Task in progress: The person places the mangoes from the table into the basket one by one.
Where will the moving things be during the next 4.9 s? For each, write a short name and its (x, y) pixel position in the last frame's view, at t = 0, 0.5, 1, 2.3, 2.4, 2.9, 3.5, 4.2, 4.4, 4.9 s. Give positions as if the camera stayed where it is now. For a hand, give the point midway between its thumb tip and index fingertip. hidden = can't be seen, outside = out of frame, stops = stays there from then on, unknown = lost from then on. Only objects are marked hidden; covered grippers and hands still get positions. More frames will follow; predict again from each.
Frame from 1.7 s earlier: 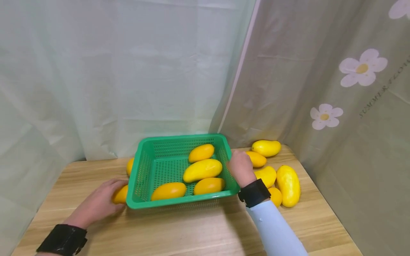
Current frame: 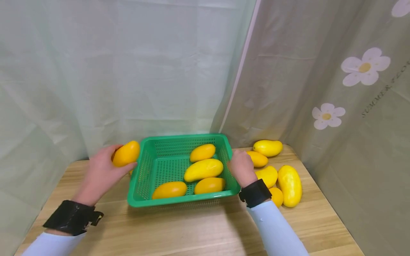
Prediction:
orange-yellow mango: (126, 154) (159, 150) (165, 153) (172, 171) (172, 170) (175, 172) (175, 172) (169, 173) stops
left hand: (122, 156) (153, 152) (158, 155) (165, 172) (165, 172) (169, 174) (171, 167) (136, 134) (124, 139) (122, 156)

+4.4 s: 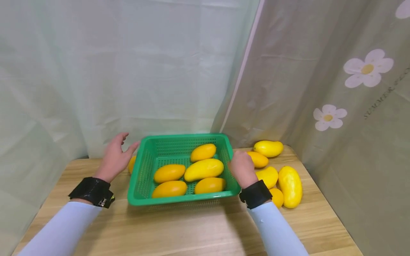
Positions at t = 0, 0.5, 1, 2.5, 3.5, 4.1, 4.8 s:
orange-yellow mango: (132, 164) (132, 164) (132, 161) (117, 153) (165, 139) (177, 146) (176, 153)
left hand: (125, 138) (123, 155) (128, 160) (109, 154) (157, 140) (166, 147) (166, 155)

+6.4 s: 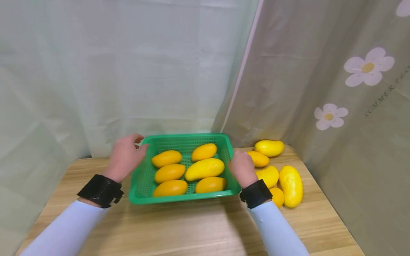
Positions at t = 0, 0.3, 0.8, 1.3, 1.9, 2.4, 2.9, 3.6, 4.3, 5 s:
orange-yellow mango: (258, 159) (258, 159) (258, 159) (258, 159) (258, 159) (251, 157) (250, 158) (245, 158) (242, 157) (240, 137)
left hand: (138, 142) (131, 155) (131, 170) stops
right hand: (226, 163) (226, 163) (226, 163) (226, 167) (248, 156) (252, 159) (251, 160) (241, 160) (239, 160) (238, 140)

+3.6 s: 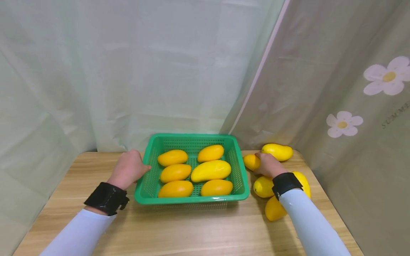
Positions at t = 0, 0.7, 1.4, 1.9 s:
orange-yellow mango: (254, 162) (251, 161) (251, 141) (225, 128)
right hand: (248, 163) (246, 163) (247, 143) (221, 130)

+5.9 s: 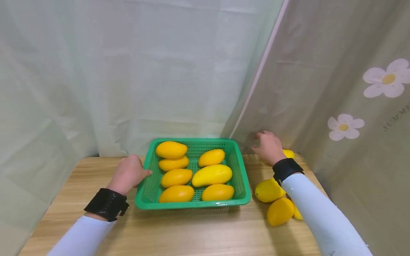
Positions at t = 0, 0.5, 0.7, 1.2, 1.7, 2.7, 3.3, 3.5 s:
bright yellow mango: (288, 154) (288, 154) (273, 154) (273, 155) (269, 155) (259, 152) (237, 141) (223, 139)
right hand: (247, 144) (265, 153) (269, 155) (272, 158) (269, 159) (258, 156) (237, 145) (224, 143)

